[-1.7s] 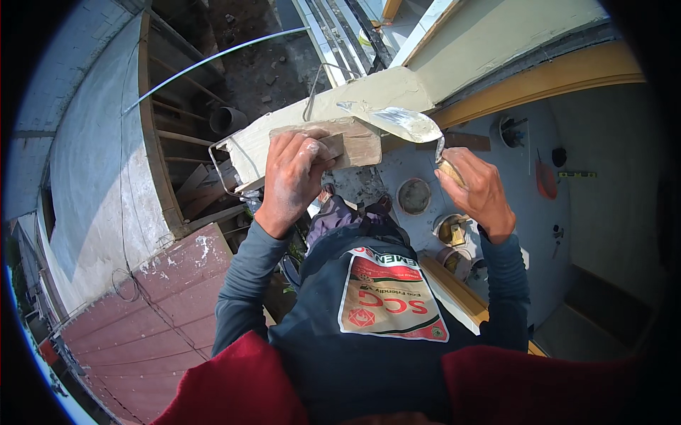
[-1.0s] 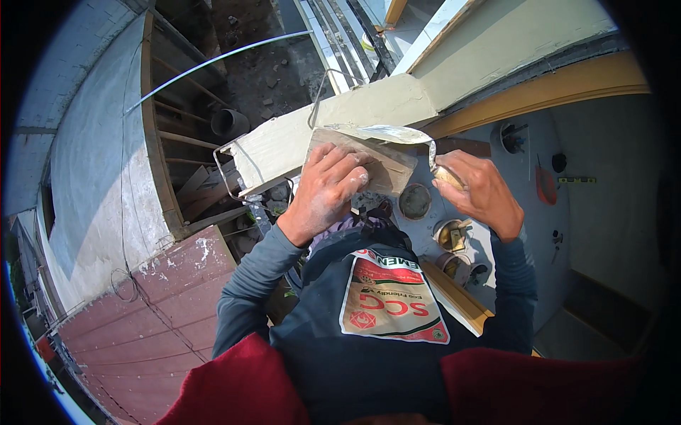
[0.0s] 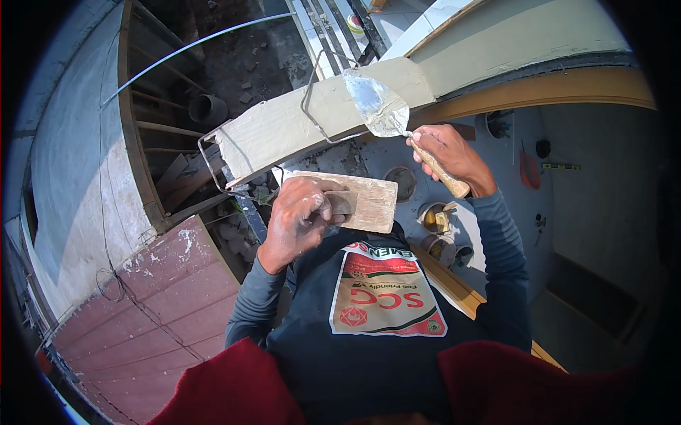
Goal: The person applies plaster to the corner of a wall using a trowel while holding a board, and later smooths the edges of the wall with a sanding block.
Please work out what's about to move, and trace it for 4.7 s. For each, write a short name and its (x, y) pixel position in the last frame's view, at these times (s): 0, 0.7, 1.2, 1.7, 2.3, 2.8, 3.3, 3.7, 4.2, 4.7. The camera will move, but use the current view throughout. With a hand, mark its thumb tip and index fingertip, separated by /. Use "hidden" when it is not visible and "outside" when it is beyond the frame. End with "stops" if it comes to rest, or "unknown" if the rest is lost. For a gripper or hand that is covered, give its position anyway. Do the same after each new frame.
metal trowel with wooden handle: (400, 129) (379, 148) (425, 136) (445, 196) (405, 135) (404, 196) (410, 207) (402, 201) (410, 201) (410, 201)
wooden plastering board with handle: (340, 202) (339, 203) (337, 209) (386, 174) (364, 173) (372, 176) (420, 197) (414, 186) (395, 186) (395, 188)
left hand: (332, 218)/(319, 215) (332, 220)/(312, 212) (329, 225)/(308, 217) (361, 188)/(336, 180) (333, 184)/(306, 180) (335, 184)/(304, 173) (399, 196)/(399, 187) (397, 187)/(399, 183) (386, 187)/(383, 185) (382, 203)/(380, 197)
right hand: (415, 136)/(413, 150) (404, 149)/(397, 165) (439, 145)/(431, 158) (459, 213)/(447, 214) (412, 146)/(400, 159) (428, 215)/(414, 220) (402, 215)/(400, 217) (394, 201)/(393, 201) (431, 227)/(436, 229) (430, 228)/(428, 230)

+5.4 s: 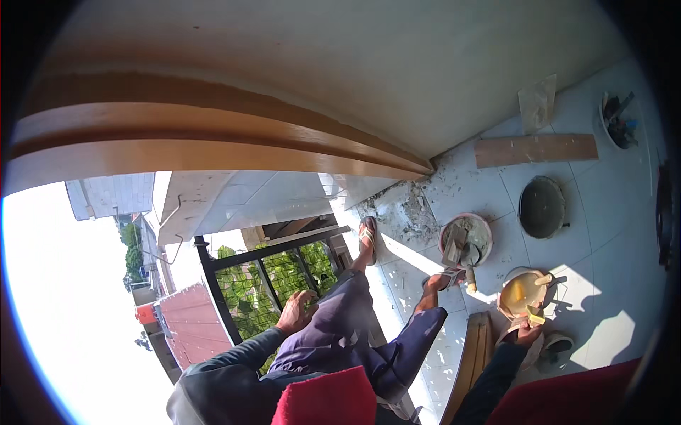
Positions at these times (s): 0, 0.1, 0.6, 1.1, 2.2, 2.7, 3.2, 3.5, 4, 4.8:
yellow sanding block with handle: (534, 317) (549, 326) (510, 313) (145, 198) (158, 228) (159, 225) (161, 228) (174, 182) (179, 175) (127, 199)
bent metal rod clamp: (162, 225) (162, 225) (151, 212) (100, 193) stops
left hand: (316, 307)/(312, 294) (299, 296)/(293, 280) (196, 206)/(209, 208) (215, 236)/(216, 224) (178, 247)/(174, 244) (182, 256)/(178, 251) (182, 254)/(178, 250) (185, 256)/(182, 252) (186, 258)/(186, 255) (160, 254)/(150, 244)
right hand: (532, 318)/(532, 315) (545, 328)/(548, 323) (505, 302)/(525, 281) (142, 192)/(138, 162) (168, 221)/(168, 204) (169, 214)/(164, 211) (171, 228)/(167, 213) (177, 181)/(177, 165) (185, 172)/(186, 157) (121, 195)/(131, 176)

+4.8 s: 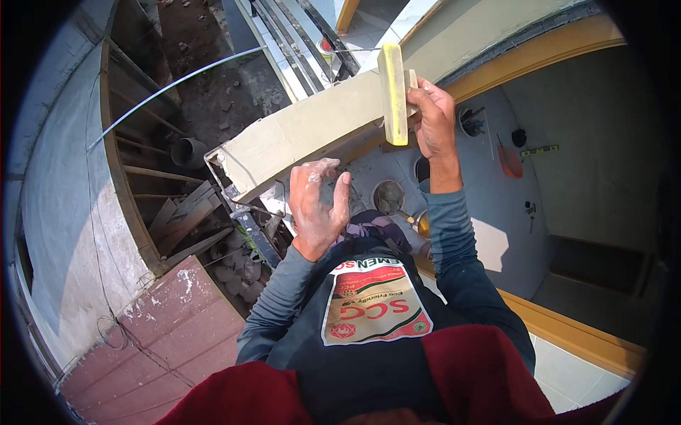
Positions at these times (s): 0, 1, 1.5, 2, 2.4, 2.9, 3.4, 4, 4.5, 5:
yellow sanding block with handle: (396, 95) (404, 109) (385, 98) (379, 84) (374, 119) (373, 103) (379, 99) (383, 98) (385, 96) (430, 96)
bent metal rod clamp: (367, 50) (321, 118) (298, 111) stops
left hand: (343, 175)/(334, 160) (320, 94)/(317, 94) (302, 162)/(301, 146) (367, 51)/(372, 43) (353, 51)/(362, 56) (354, 64)/(372, 62) (367, 70)/(390, 71) (370, 71)/(394, 74) stops
right hand: (406, 90)/(392, 80) (415, 103)/(415, 91) (396, 103)/(397, 87) (390, 93)/(391, 82) (386, 118)/(388, 98) (382, 111)/(378, 99) (386, 99)/(382, 94) (391, 98)/(390, 90) (394, 94)/(394, 88) (437, 95)/(439, 86)

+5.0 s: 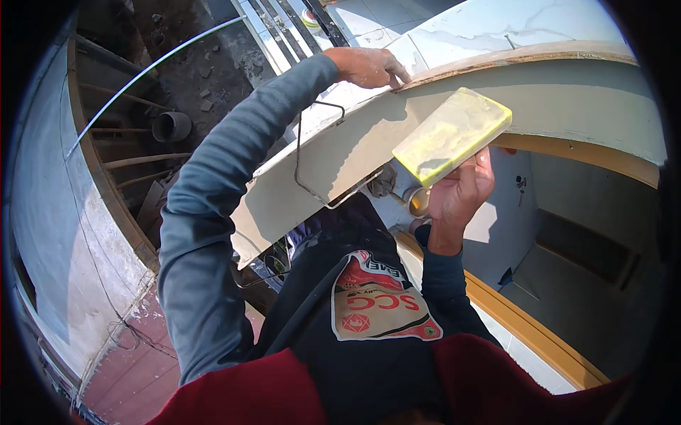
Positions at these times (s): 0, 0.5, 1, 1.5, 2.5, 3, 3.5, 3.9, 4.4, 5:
yellow sanding block with handle: (452, 136) (395, 116) (406, 110) (521, 181) (400, 105) (519, 161) (425, 165) (414, 165) (414, 165) (419, 168)
left hand: (379, 78)/(408, 80) (380, 76)/(405, 79) (374, 79)/(408, 81) (367, 73)/(399, 76) (374, 78)/(406, 79) (367, 80)/(391, 78) (339, 118)/(337, 116) (347, 124)/(330, 121) (347, 121)/(333, 118) (342, 117)/(335, 120)
right hand: (462, 143)/(463, 120) (407, 120)/(404, 107) (421, 113)/(420, 97) (534, 197)/(535, 167) (416, 108)/(412, 95) (546, 173)/(540, 142) (438, 157)/(435, 132) (426, 153)/(422, 133) (425, 152)/(421, 133) (432, 156)/(427, 136)

